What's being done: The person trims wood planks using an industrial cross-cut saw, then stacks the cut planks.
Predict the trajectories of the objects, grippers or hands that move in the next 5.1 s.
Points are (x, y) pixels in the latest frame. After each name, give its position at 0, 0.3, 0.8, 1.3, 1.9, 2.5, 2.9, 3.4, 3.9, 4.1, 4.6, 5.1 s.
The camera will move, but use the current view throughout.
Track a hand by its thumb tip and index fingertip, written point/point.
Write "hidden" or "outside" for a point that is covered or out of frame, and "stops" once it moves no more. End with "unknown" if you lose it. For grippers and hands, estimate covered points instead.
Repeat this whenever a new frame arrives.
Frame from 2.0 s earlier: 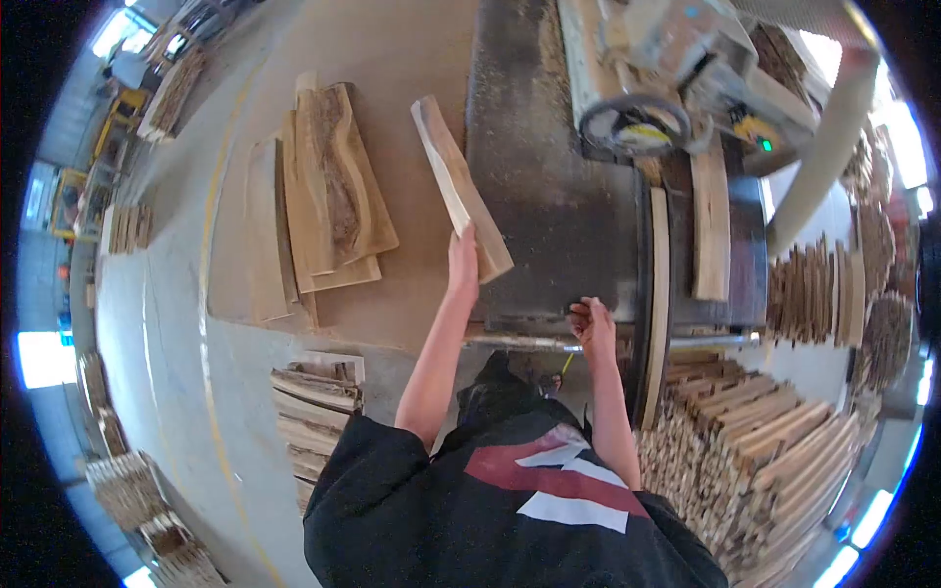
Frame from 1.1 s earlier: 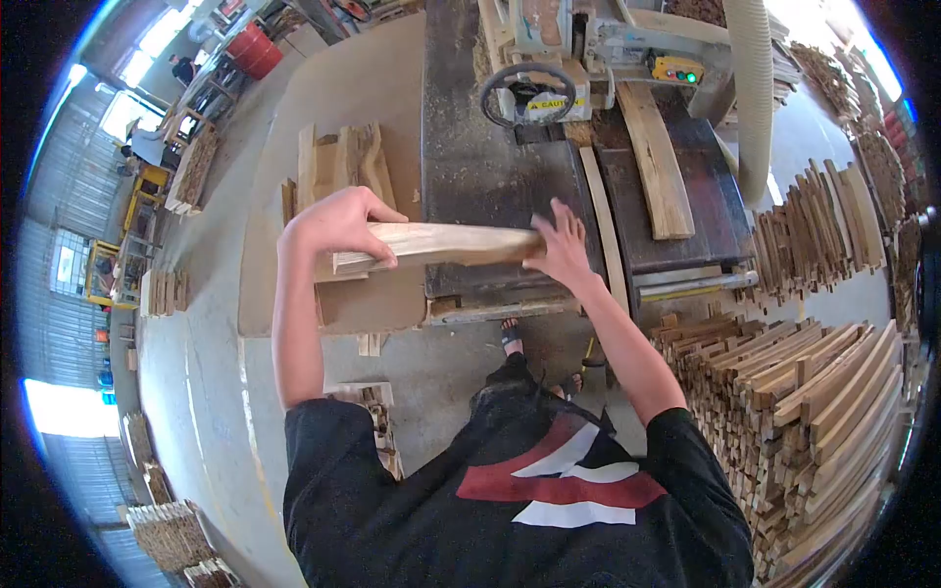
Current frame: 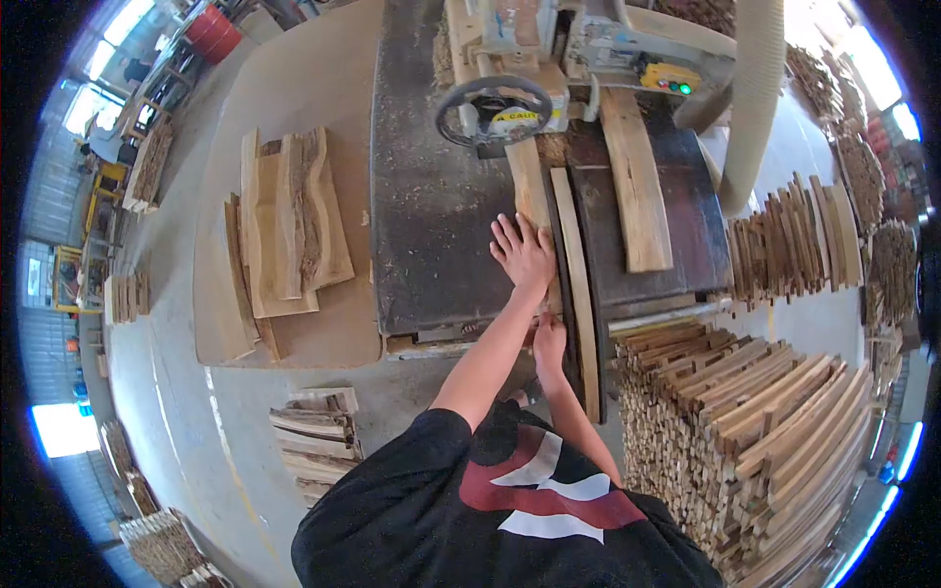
narrow wavy-edged wood plank: (532, 220) (528, 185) (523, 166) hidden hidden hidden hidden hidden hidden hidden hidden hidden
smooth pale wood plank: (228, 287) (228, 287) (228, 287) (219, 298) (346, 338) (525, 278) (532, 239) (523, 182) (509, 161) hidden hidden hidden
narrow bark-edged wood plank: (291, 218) (291, 218) (291, 218) (291, 218) (291, 218) (291, 218) (291, 218) (291, 218) (284, 220) (288, 233) (394, 290) (542, 274)
left hand: (542, 231)/(515, 215) (519, 170)/(500, 161) (253, 278)/(229, 274) (221, 345)/(215, 327) (354, 418)/(354, 382) (514, 351)/(495, 321) (524, 286)/(502, 267) (497, 196)/(480, 184) (292, 270)/(267, 255) (290, 293)/(283, 274) (394, 335)/(402, 332) (547, 321)/(519, 304)
right hand: (545, 310)/(536, 321) (537, 241)/(524, 256) (531, 173)/(520, 188) (514, 205)/(507, 210) (445, 400)/(432, 393) (534, 380)/(529, 378) (549, 341)/(531, 351) (537, 232)/(525, 248) (525, 174)/(513, 189) (507, 212)/(502, 218) (516, 384)/(508, 385) (558, 379)/(544, 380)

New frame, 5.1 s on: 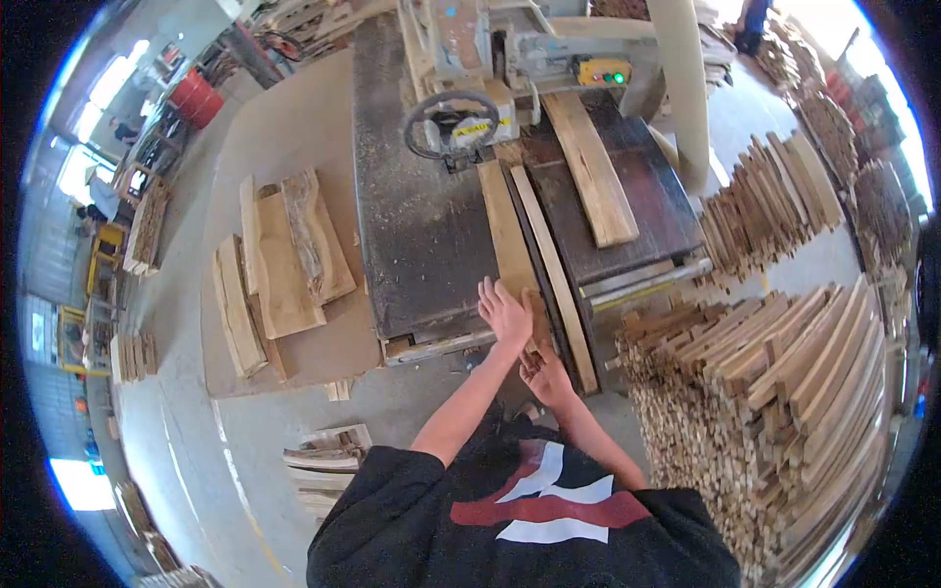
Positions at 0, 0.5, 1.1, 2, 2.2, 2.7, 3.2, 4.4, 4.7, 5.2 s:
narrow bark-edged wood plank: (512, 253) (501, 218) (500, 203) (503, 161) hidden hidden hidden hidden hidden hidden
wide wood plank: (284, 265) (284, 265) (284, 265) (284, 265) (287, 263) (330, 272) (354, 319) (465, 286) (489, 282) (490, 248)
left hand: (522, 290)/(494, 279) (517, 235)/(481, 230) (501, 203)/(468, 199) (238, 294)/(227, 301) (276, 302)/(267, 312) (355, 325)/(330, 314) (329, 397)/(324, 371) (459, 356)/(460, 351) (491, 379)/(457, 327) (484, 344)/(454, 284)
right hand: (543, 342)/(531, 346) (528, 285)/(515, 305) (520, 253)/(507, 273) (494, 163)/(482, 179) (478, 174)/(475, 186) (434, 295)/(433, 305) (460, 338)/(450, 348) (480, 394)/(485, 376) (533, 359)/(519, 362) (533, 325)/(520, 335)

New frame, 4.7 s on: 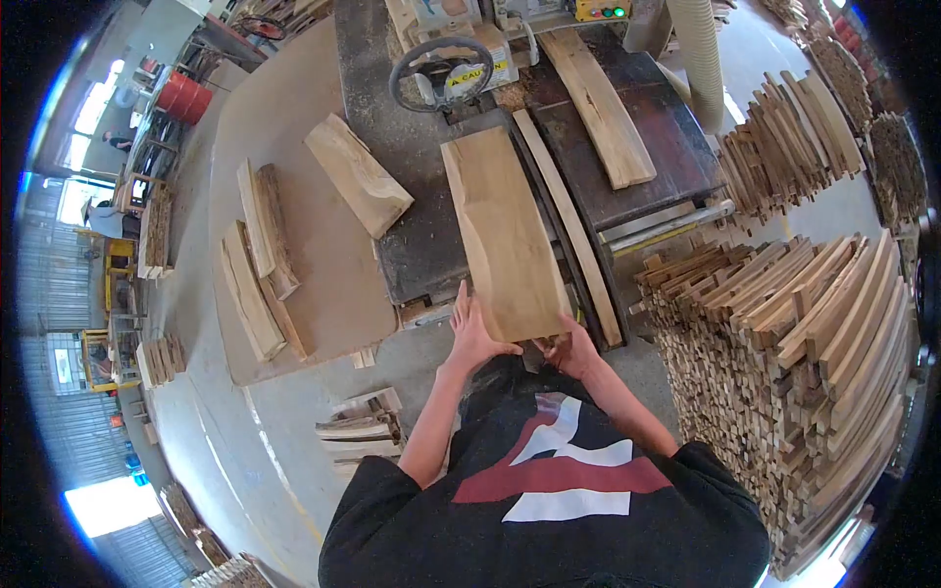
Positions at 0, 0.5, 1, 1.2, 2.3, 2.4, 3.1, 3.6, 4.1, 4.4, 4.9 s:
wide wood plank: (503, 235) (499, 198) (481, 147) (475, 141) hidden hidden hidden hidden hidden hidden hidden
bark-covered wood slab: (357, 176) (357, 176) (357, 176) (357, 176) (476, 220) (495, 227) (495, 160) (491, 144) hidden hidden hidden
slim tapered wood plank: hidden hidden hidden hidden (345, 44) (345, 44) (345, 44) (345, 44) (353, 59) (401, 105) (493, 231)
left hand: (513, 339)/(473, 287) (503, 302)/(465, 242) (471, 216)/(436, 168) (444, 178)/(418, 152) (509, 296)/(478, 262) (524, 303)/(495, 268) (516, 199)/(490, 170) (353, 90)/(344, 88) (372, 91)/(366, 89) (426, 166)/(415, 155) (505, 291)/(492, 269)
right hand: (556, 314)/(542, 318) (553, 277)/(540, 288) (517, 195)/(511, 214) (505, 163)/(498, 180) (520, 300)/(524, 299) (535, 306)/(534, 308) (528, 214)/(517, 234) (493, 139)/(487, 160) (481, 125)/(472, 140) (485, 172)/(482, 183) (531, 315)/(541, 317)

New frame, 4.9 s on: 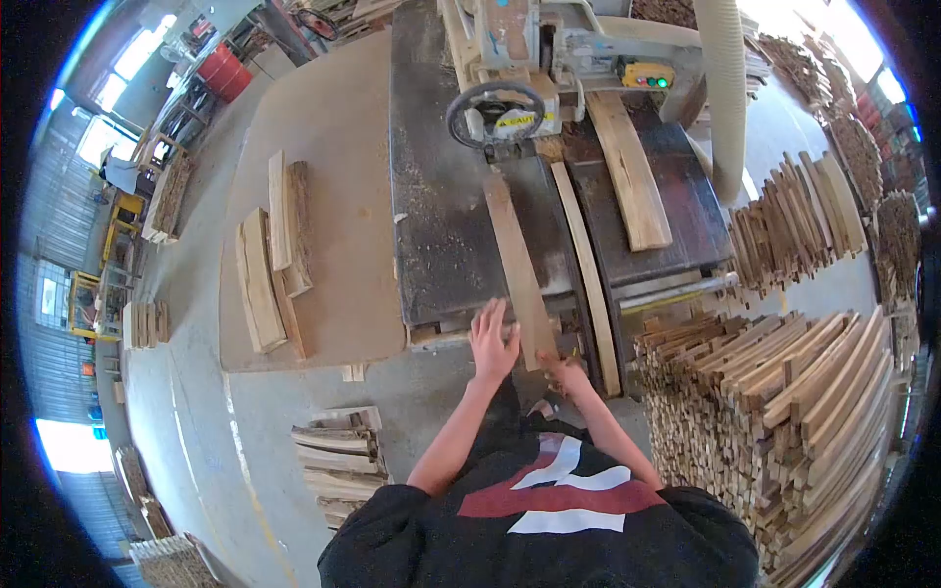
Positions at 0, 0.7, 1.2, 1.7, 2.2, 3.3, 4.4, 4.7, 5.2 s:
wide wood plank: hidden hidden hidden hidden hidden hidden (375, 96) (381, 109) (474, 235)
slim tapered wood plank: (518, 272) (538, 211) (533, 189) (518, 163) hidden hidden hidden hidden hidden
narrow light wood plank: (278, 210) (278, 210) (278, 210) (278, 210) (286, 213) (469, 292) outside stops
left hand: (520, 330)/(512, 307) (552, 224)/(539, 203) (530, 171)/(515, 153) (347, 216)/(339, 199) (308, 243)/(286, 240) (458, 346)/(456, 328) (397, 126)/(366, 122) (411, 146)/(374, 136) (492, 305)/(458, 278)
right hand: (539, 356)/(546, 360) (562, 303)/(548, 325) (537, 227)/(527, 245) (522, 180)/(516, 198) (517, 193)/(513, 203) (529, 372)/(525, 376) (397, 70)/(399, 77) (442, 202)/(442, 206) (513, 319)/(524, 310)

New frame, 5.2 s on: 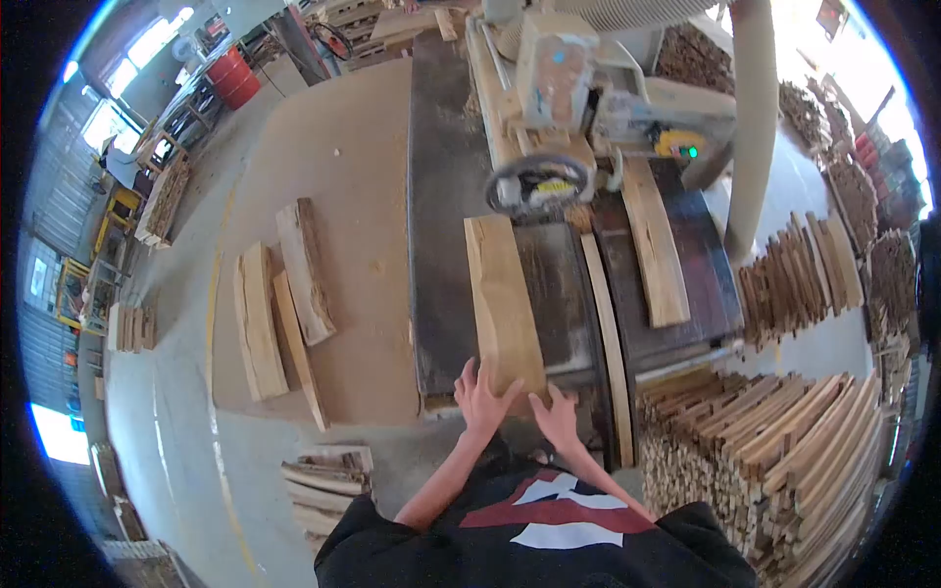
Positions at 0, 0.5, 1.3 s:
wide wood plank: (503, 309) (563, 327) (543, 247)
left hand: (519, 384)/(485, 355) (574, 382)/(552, 352) (517, 244)/(505, 234)
right hand: (538, 397)/(548, 386) (577, 415)/(569, 415) (562, 274)/(545, 292)

